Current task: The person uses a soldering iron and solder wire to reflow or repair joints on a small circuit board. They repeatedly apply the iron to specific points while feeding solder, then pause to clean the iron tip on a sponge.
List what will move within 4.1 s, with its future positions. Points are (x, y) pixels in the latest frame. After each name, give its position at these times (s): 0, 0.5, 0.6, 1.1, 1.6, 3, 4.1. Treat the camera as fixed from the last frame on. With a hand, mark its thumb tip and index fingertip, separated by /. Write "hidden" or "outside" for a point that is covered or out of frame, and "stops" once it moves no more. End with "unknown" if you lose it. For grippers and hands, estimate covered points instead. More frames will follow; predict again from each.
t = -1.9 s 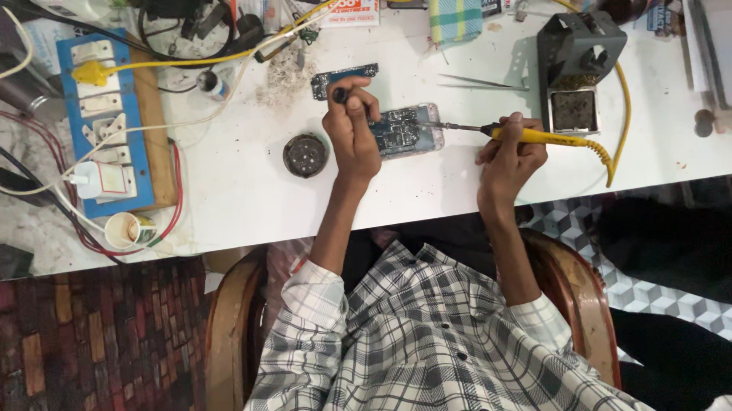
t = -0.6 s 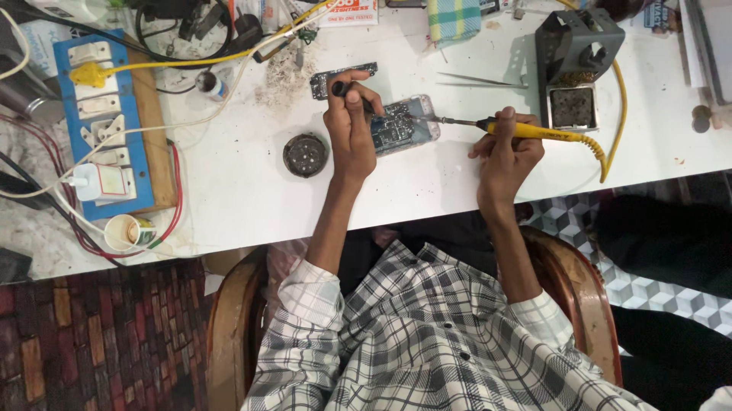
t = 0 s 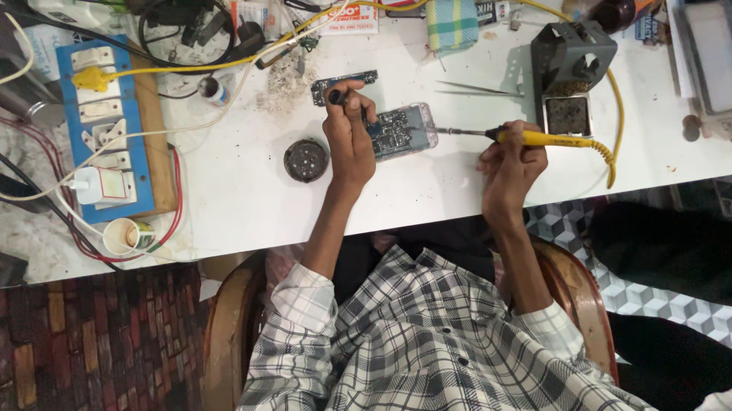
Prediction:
yellow soldering iron: (530, 138) (522, 139) (521, 138) (515, 134) (515, 132) (515, 127) (525, 130)
black-handled screwdriver: (336, 98) (342, 109) (345, 111) (343, 110) (345, 108) (351, 105) (355, 106)
left hand: (352, 97)/(361, 88) (355, 107)/(365, 97) (357, 108)/(366, 97) (357, 107)/(366, 99) (360, 105)/(371, 96) (367, 102)/(377, 92) (367, 104)/(379, 94)
right hand: (519, 125)/(504, 131) (512, 119)/(492, 131) (510, 118)/(491, 132) (504, 115)/(486, 130) (503, 114)/(484, 130) (502, 110)/(483, 122) (516, 110)/(499, 125)

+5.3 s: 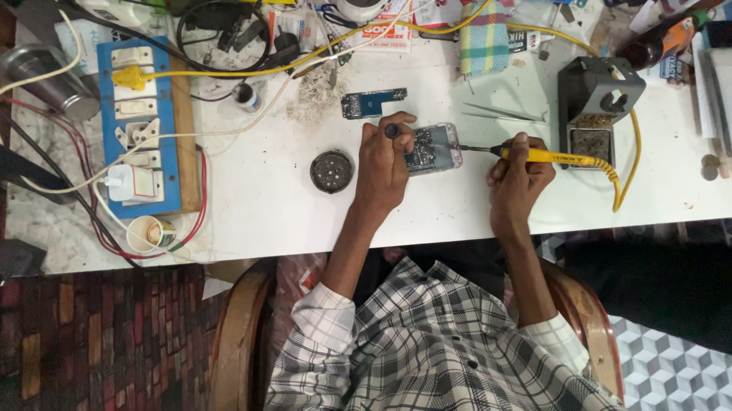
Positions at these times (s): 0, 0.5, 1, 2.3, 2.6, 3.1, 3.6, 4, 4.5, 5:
yellow soldering iron: (535, 155) (538, 152) (541, 155) (556, 173) (552, 167) (553, 162) stops
right hand: (523, 135)/(506, 155) (527, 134)/(510, 151) (532, 135)/(512, 153) (551, 155)/(537, 168) (544, 149)/(529, 160) (544, 145)/(529, 155) stops

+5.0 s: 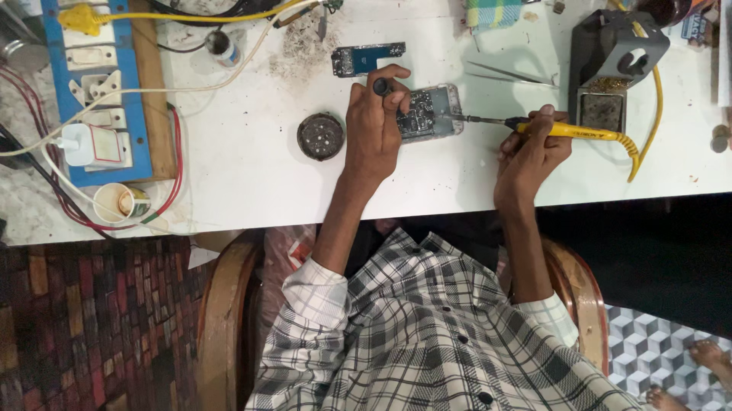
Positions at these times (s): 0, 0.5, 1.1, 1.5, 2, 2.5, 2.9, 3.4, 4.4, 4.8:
yellow soldering iron: (555, 129) (556, 129) (557, 129) (555, 128) (559, 129) (561, 130) (569, 133) (569, 135) (553, 115) (535, 122)
black-handled screwdriver: (382, 88) (385, 86) (385, 85) (386, 85) (381, 82) (380, 83) (382, 85) (380, 86) (365, 60) (338, 62)
left hand: (393, 86)/(409, 74) (397, 84)/(413, 73) (397, 83)/(413, 70) (395, 83)/(413, 71) (391, 80)/(407, 67) (392, 80)/(408, 68) (395, 81)/(408, 70) (393, 82)/(407, 69) (380, 63)/(391, 56) (355, 62)/(366, 50)
right hand: (550, 109)/(530, 125) (550, 108)/(531, 125) (552, 108)/(533, 126) (548, 109)/(531, 125) (553, 110)/(533, 126) (559, 111)/(538, 126) (567, 113)/(549, 127) (566, 119)/(548, 127) (546, 93)/(525, 108) (525, 100)/(512, 113)

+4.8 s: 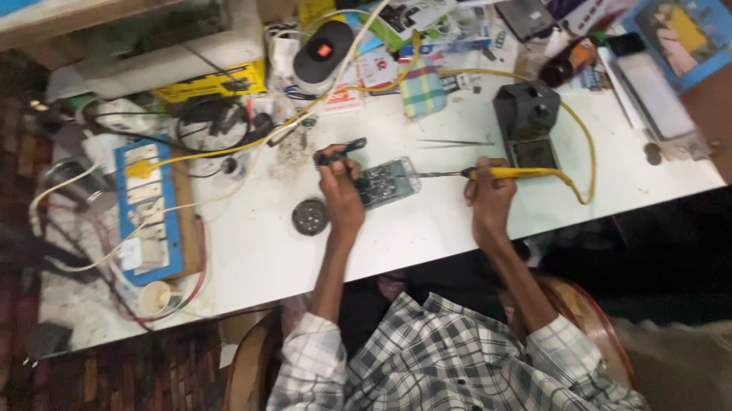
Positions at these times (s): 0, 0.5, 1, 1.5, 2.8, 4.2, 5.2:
yellow soldering iron: (499, 172) (499, 173) (502, 173) (506, 176) (486, 186) (487, 167) (509, 182)
black-handled screwdriver: (324, 160) (333, 170) (337, 170) (336, 171) (355, 178) (358, 173) (351, 179)
left hand: (336, 157)/(344, 147) (345, 165)/(355, 157) (349, 167)/(360, 159) (347, 169)/(358, 161) (363, 172)/(374, 166) (364, 167)/(377, 162) (359, 173)/(373, 168)
right hand: (483, 157)/(478, 170) (489, 159)/(479, 172) (492, 159)/(483, 173) (498, 163)/(489, 173) (470, 174)/(471, 181) (475, 153)/(471, 171) (499, 166)/(493, 183)

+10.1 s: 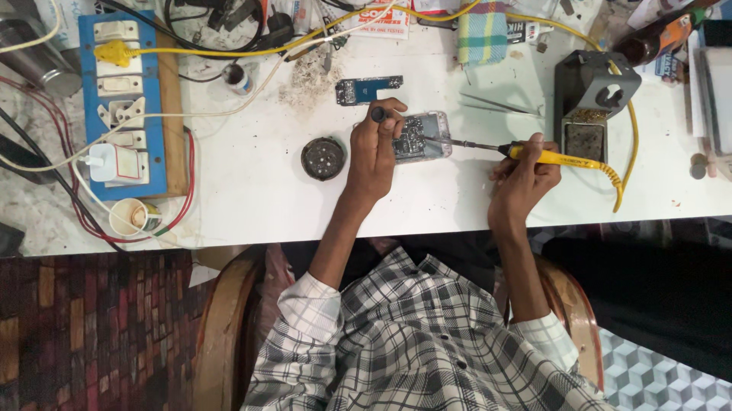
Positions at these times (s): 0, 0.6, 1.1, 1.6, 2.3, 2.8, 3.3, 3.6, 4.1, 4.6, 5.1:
black-handled screwdriver: (379, 115) (380, 116) (377, 114) (371, 111) (375, 113) (376, 112) (377, 113) (376, 111) (374, 111) (379, 105) (375, 95)
left hand: (389, 112)/(403, 110) (391, 115)/(405, 112) (387, 112)/(403, 108) (382, 110)/(400, 107) (385, 111)/(402, 109) (386, 109)/(402, 108) (386, 112)/(404, 108) (384, 110)/(403, 108) (385, 108)/(402, 106) (388, 106)/(403, 104) (384, 99)/(400, 95)
right hand: (541, 135)/(523, 156) (540, 141)/(528, 158) (541, 140)/(526, 158) (541, 137)/(526, 156) (536, 138)/(520, 160) (543, 141)/(533, 157) (539, 137)/(524, 156) (540, 137)/(524, 158) (540, 137)/(524, 158) (549, 137)/(528, 148) (525, 137)/(513, 144)

